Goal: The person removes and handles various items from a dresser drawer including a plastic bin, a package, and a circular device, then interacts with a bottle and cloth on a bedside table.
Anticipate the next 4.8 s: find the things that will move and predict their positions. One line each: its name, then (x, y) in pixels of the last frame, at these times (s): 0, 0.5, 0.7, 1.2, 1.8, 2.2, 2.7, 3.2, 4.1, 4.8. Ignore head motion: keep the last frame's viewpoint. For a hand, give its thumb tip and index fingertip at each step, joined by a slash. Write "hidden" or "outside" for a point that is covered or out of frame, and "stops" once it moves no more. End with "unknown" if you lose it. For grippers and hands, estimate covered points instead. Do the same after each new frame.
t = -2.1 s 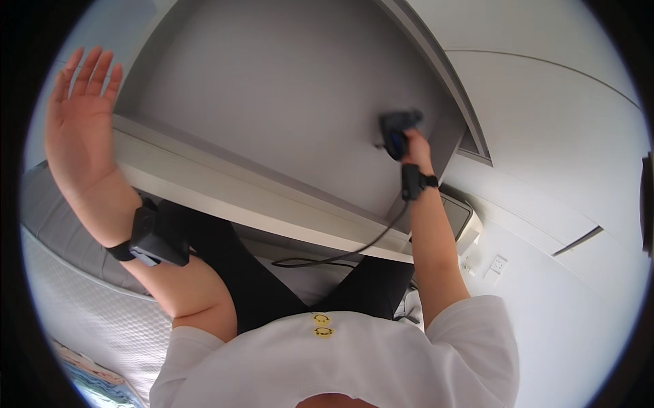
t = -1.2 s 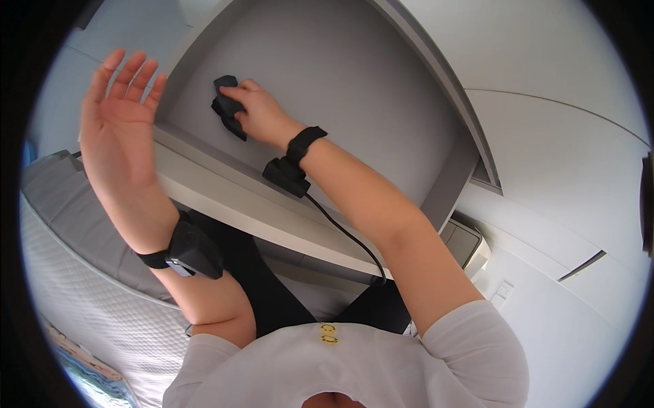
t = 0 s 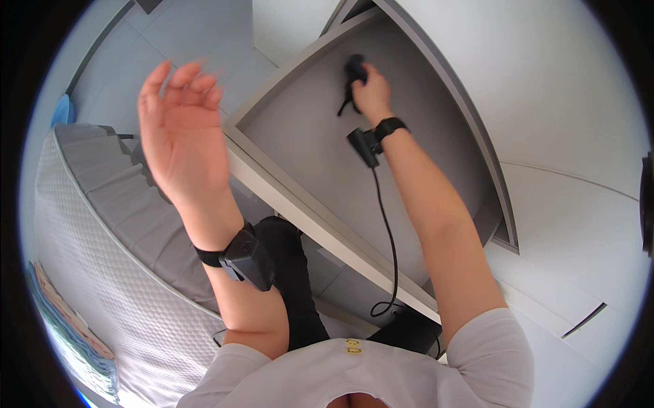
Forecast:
dark gray and blue cleaning cloth: (355, 73) (322, 72) (293, 100) (270, 134) (382, 35) (359, 37) (276, 106) (319, 89) (272, 116) (279, 113)
left hand: (145, 104)/(169, 64) (192, 97)/(190, 76) (194, 103)/(191, 79) (193, 102)/(187, 78) (185, 116)/(184, 91) (182, 117)/(186, 100) (185, 112)/(188, 95) (185, 112)/(188, 94) (184, 112)/(188, 92) (190, 109)/(193, 90)
right hand: (356, 80)/(363, 64) (336, 81)/(329, 64) (309, 106)/(295, 93) (288, 129)/(269, 126) (388, 38)/(394, 34) (353, 44)/(356, 32) (279, 114)/(276, 103) (333, 90)/(332, 74) (274, 99)/(272, 99) (280, 100)/(279, 101)

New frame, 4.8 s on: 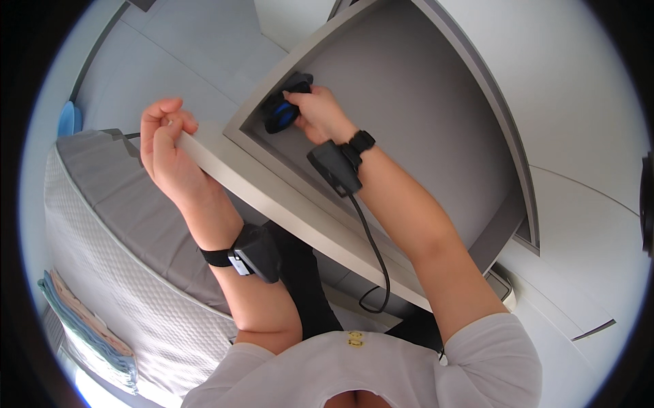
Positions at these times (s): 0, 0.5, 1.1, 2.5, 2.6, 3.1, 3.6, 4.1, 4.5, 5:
dark gray and blue cleaning cloth: (285, 105) (281, 104) (277, 104) (281, 109) (275, 111) (281, 107) (278, 106) (287, 106) (349, 64) (306, 69)
right hand: (284, 92)/(284, 92) (278, 91)/(284, 91) (274, 92)/(285, 92) (277, 91)/(286, 87) (269, 97)/(276, 93) (278, 90)/(283, 89) (273, 92)/(280, 90) (284, 94)/(292, 91) (353, 51)/(361, 48) (311, 61)/(320, 54)

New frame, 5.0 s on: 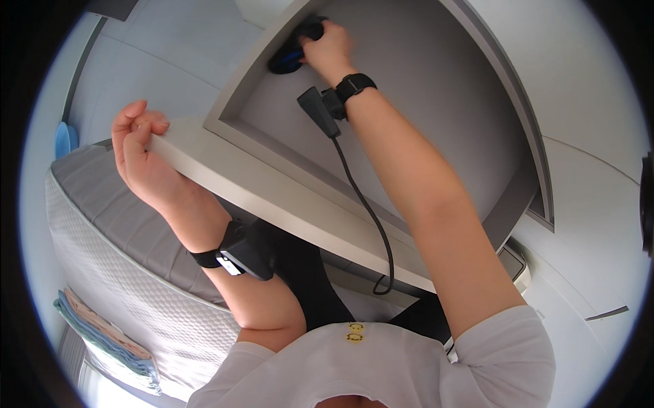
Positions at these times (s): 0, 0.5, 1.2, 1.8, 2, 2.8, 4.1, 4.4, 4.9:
dark gray and blue cleaning cloth: (293, 48) (253, 98) (333, 79) (274, 130) (276, 132) (300, 131) (346, 155) (415, 144) (387, 161)
right hand: (297, 39)/(307, 31) (248, 90)/(251, 84) (350, 91)/(335, 65) (274, 116)/(252, 114) (293, 124)/(268, 123) (326, 139)/(290, 112) (354, 177)/(350, 176) (422, 141)/(419, 132) (397, 167)/(392, 155)

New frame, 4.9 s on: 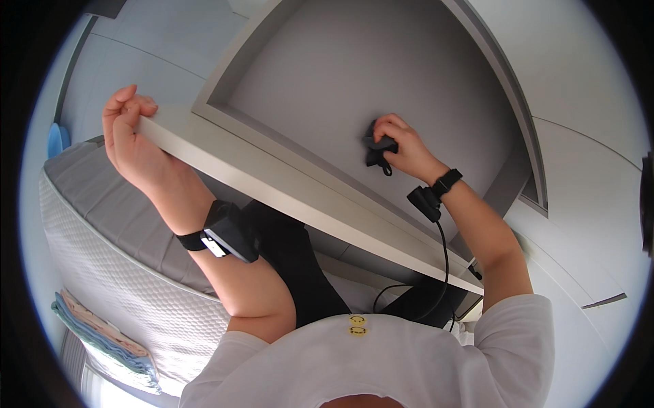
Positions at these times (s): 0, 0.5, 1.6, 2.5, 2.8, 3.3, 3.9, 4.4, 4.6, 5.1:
dark gray and blue cleaning cloth: (378, 145) (229, 106) (345, 172) (479, 253) (518, 257) (526, 278) (478, 301) (472, 309) stops
left hand: (132, 109)/(133, 88) (133, 98)/(135, 76) (128, 103)/(129, 79) (267, 152)/(191, 144) (278, 153)/(213, 133) (307, 174)/(281, 136) (444, 240)/(439, 208) (455, 228)/(447, 201) (450, 233)/(439, 206) (524, 289)/(523, 274)
right hand: (388, 151)/(383, 138) (234, 106)/(216, 100) (347, 181)/(345, 158) (482, 254)/(486, 238) (509, 253)/(520, 233) (521, 278)/(529, 267) (478, 302)/(475, 300) (488, 299)/(484, 296) (497, 279)/(486, 272) (495, 288)/(490, 283)

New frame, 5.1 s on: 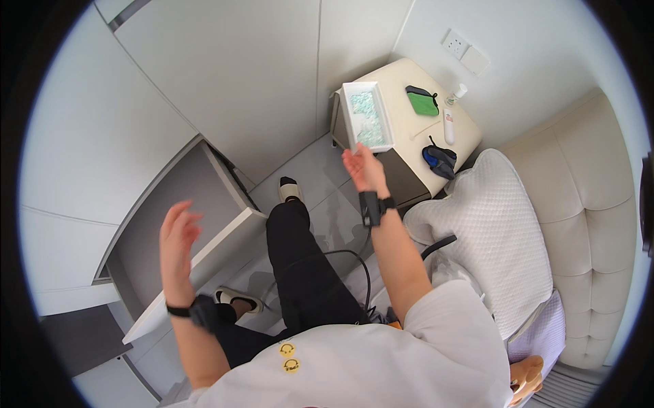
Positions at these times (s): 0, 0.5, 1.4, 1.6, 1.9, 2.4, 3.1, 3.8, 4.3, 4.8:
dark gray and blue cleaning cloth: (439, 160) (439, 160) (439, 160) (433, 151) (421, 139) (365, 91) (320, 130) (191, 227) (215, 176) (188, 213)
white rectangular box with pale green contents: (366, 116) (307, 133) (297, 130) (268, 125) (270, 99) (281, 142) (221, 230) (129, 239) (104, 275) (121, 331)
left hand: (186, 212)/(191, 202) (329, 168)/(298, 147) (251, 161)/(236, 120) (219, 157)/(208, 129) (229, 130)/(214, 106) (252, 162)/(225, 127) (233, 236)/(190, 198) (172, 233)/(151, 249) (114, 262)/(114, 276) (126, 310)/(115, 304)
right hand: (361, 144)/(357, 150) (291, 173)/(302, 163) (416, 147)/(426, 143) (438, 147)/(443, 148) (426, 141)/(428, 134) (381, 97)/(383, 65) (310, 113)/(324, 95) (167, 253)/(177, 193) (225, 196)/(205, 154) (209, 226)/(152, 170)

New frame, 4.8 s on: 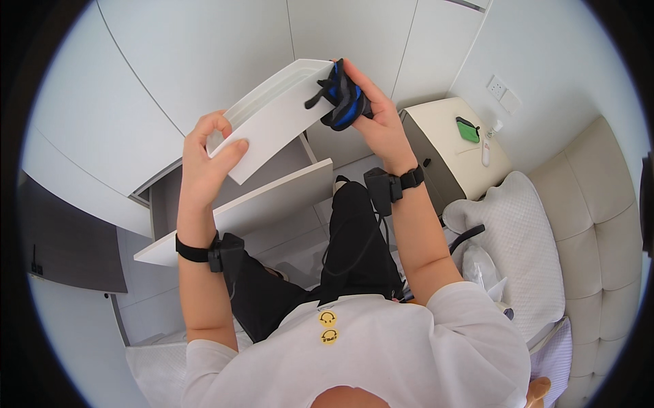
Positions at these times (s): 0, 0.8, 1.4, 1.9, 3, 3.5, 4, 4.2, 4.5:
dark gray and blue cleaning cloth: (343, 98) (352, 102) (328, 77) (335, 77) (293, 102) (279, 108) (285, 155) (287, 174) (282, 167)
white rectangular box with pale green contents: (274, 116) (265, 129) (276, 137) (282, 141) (334, 144) (330, 130) (326, 125) (320, 101) (300, 94)
left hand: (244, 142)/(228, 140) (224, 156)/(211, 148) (230, 167)/(218, 152) (233, 174)/(221, 151) (288, 175)/(291, 105) (288, 181)/(290, 107) (292, 173)/(288, 99) (301, 141)/(279, 86) (288, 134)/(260, 87)
right hand: (350, 112)/(345, 63) (364, 116)/(342, 78) (333, 119)/(325, 88) (331, 121)/(332, 88) (303, 133)/(291, 120) (294, 142)/(277, 132) (298, 142)/(274, 143) (294, 129)/(272, 140) (285, 140)/(267, 143)

